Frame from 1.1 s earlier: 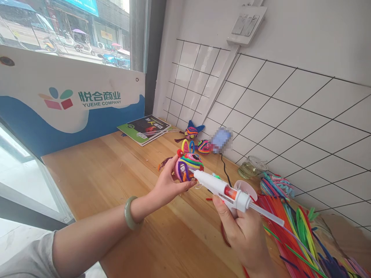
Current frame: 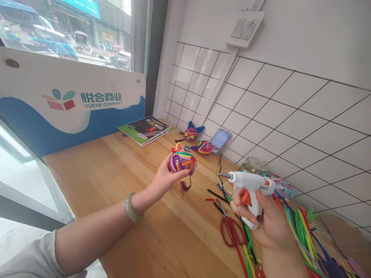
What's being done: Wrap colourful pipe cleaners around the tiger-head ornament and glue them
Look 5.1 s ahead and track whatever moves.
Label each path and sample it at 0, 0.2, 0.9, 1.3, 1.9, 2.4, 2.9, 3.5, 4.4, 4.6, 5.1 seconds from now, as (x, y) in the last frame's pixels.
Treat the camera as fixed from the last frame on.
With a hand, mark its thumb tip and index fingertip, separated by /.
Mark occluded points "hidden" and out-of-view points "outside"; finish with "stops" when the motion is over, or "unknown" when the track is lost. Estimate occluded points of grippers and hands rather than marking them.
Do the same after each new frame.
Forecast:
colourful tiger-head ornament: (183, 162) (175, 155) (178, 156) (186, 161) (199, 182) (201, 184) (200, 182) (199, 183) stops
white hot glue gun: (248, 188) (238, 199) (185, 208) stops
short red pipe cleaner piece: (210, 200) (210, 200) (210, 198) (211, 187) (206, 194) (204, 195) (203, 191) stops
left hand: (192, 170)/(186, 156) (185, 160)/(178, 148) (187, 163)/(180, 148) (195, 176)/(188, 155) (205, 210)/(202, 173) (204, 211)/(198, 168) (195, 187)/(198, 170) (197, 189)/(196, 172) (198, 192)/(196, 173) (198, 192)/(195, 173) (197, 188)/(195, 172)
right hand: (253, 188)/(239, 199) (240, 195)/(227, 206) (212, 197)/(207, 199) (213, 189)/(209, 191) (210, 200)/(204, 197) (208, 199)/(203, 197) (207, 199)/(200, 197) (205, 198)/(198, 198) (205, 197)/(200, 199) (203, 197)/(200, 200) (205, 197)/(205, 195)

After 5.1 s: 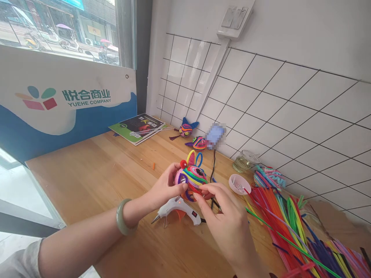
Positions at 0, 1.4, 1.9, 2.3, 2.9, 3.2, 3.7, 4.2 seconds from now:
right hand: (199, 193)/(199, 192) (199, 193)/(199, 186) (201, 193)/(200, 192) (199, 194)/(195, 192) (198, 193)/(193, 193) (205, 190)/(202, 195) (206, 190)/(202, 191) (200, 192)/(192, 190)

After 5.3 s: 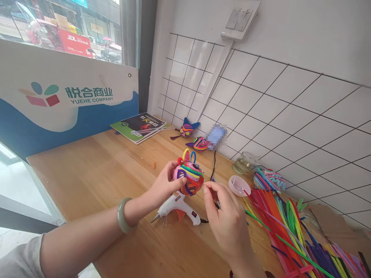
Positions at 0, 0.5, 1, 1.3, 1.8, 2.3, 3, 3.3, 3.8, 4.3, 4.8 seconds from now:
colourful tiger-head ornament: (188, 178) (189, 179) (190, 180) (191, 181) stops
left hand: (190, 177)/(185, 166) (190, 179)/(186, 168) (191, 180)/(188, 169) (191, 180)/(189, 169) (189, 176)/(191, 171) (193, 183)/(190, 171) (191, 182)/(189, 170) (192, 183)/(190, 170) stops
right hand: (207, 188)/(203, 188) (199, 191)/(195, 187) (200, 192)/(195, 191) (202, 193)/(195, 190) (202, 192)/(194, 192) (200, 193)/(194, 191) (201, 191)/(201, 189) (201, 190)/(201, 192) (199, 191)/(203, 190) (199, 191)/(203, 191) (200, 192)/(192, 191)

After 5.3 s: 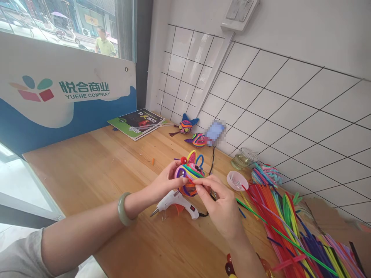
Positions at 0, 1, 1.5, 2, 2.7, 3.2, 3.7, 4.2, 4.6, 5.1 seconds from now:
colourful tiger-head ornament: (190, 178) (189, 179) (189, 179) (190, 178) (189, 179) (189, 181) (189, 178) (189, 179) (189, 179) (184, 166)
short red pipe cleaner piece: (191, 182) (190, 182) (189, 182) (190, 182) (191, 184) (191, 187) (192, 181) (192, 183) (193, 182) (182, 166)
left hand: (191, 179)/(188, 166) (188, 177)/(188, 166) (190, 174)/(189, 167) (191, 177)/(189, 168) (188, 181)/(189, 168) (190, 185)/(189, 169) (187, 175)/(188, 167) (190, 177)/(189, 167) (189, 177)/(189, 167) (178, 161)/(184, 157)
right hand: (198, 185)/(191, 184) (199, 186)/(188, 181) (199, 187)/(187, 181) (199, 187)/(188, 182) (194, 187)/(193, 181) (194, 189)/(194, 185) (201, 182)/(198, 181) (196, 183)/(195, 185) (195, 183)/(196, 184) (181, 205)/(187, 210)

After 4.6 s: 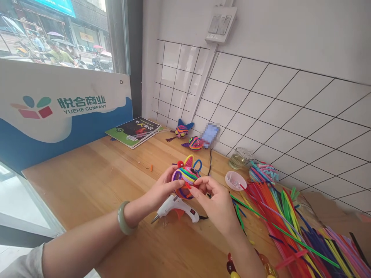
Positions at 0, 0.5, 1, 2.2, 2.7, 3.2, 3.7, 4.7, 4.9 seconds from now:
colourful tiger-head ornament: (186, 182) (180, 170) (172, 159) stops
white hot glue gun: (175, 206) (174, 205) (207, 193) (211, 178) stops
short red pipe cleaner piece: (190, 185) (179, 170) (171, 161) (176, 166) stops
left hand: (186, 180)/(186, 171) (174, 166)/(181, 161) (166, 157)/(171, 151) (172, 163)/(170, 151) stops
right hand: (192, 186)/(194, 187) (181, 209)/(188, 214) (212, 201)/(205, 207) (206, 186)/(210, 199) (205, 186)/(212, 199) (206, 184)/(207, 189) (206, 185)/(206, 187) stops

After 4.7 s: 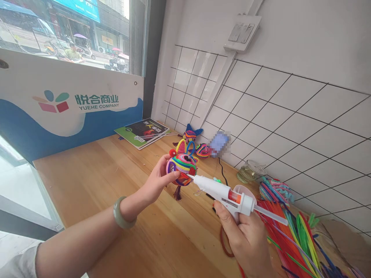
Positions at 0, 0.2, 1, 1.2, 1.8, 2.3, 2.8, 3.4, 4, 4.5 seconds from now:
colourful tiger-head ornament: (182, 168) (182, 169) (181, 169) (181, 168) (179, 166) (185, 174) (192, 184) (193, 186) stops
white hot glue gun: (225, 195) (225, 196) (228, 195) (236, 193) (199, 223) (192, 227) stops
short red pipe cleaner piece: (184, 176) (184, 176) (183, 176) (184, 174) (180, 167) (187, 179) (197, 194) (196, 196) stops
left hand: (180, 171)/(178, 158) (180, 171)/(178, 158) (179, 170)/(178, 157) (179, 168)/(178, 157) (177, 165)/(177, 158) (184, 174)/(182, 163) (192, 189)/(189, 172) (192, 191)/(190, 174) (193, 192)/(192, 175) (194, 192)/(193, 177)
right hand: (216, 201)/(215, 202) (217, 201)/(215, 200) (219, 202)/(217, 207) (227, 201)/(217, 205) (202, 221)/(200, 235) (202, 200)/(200, 204) (203, 198)/(203, 201) stops

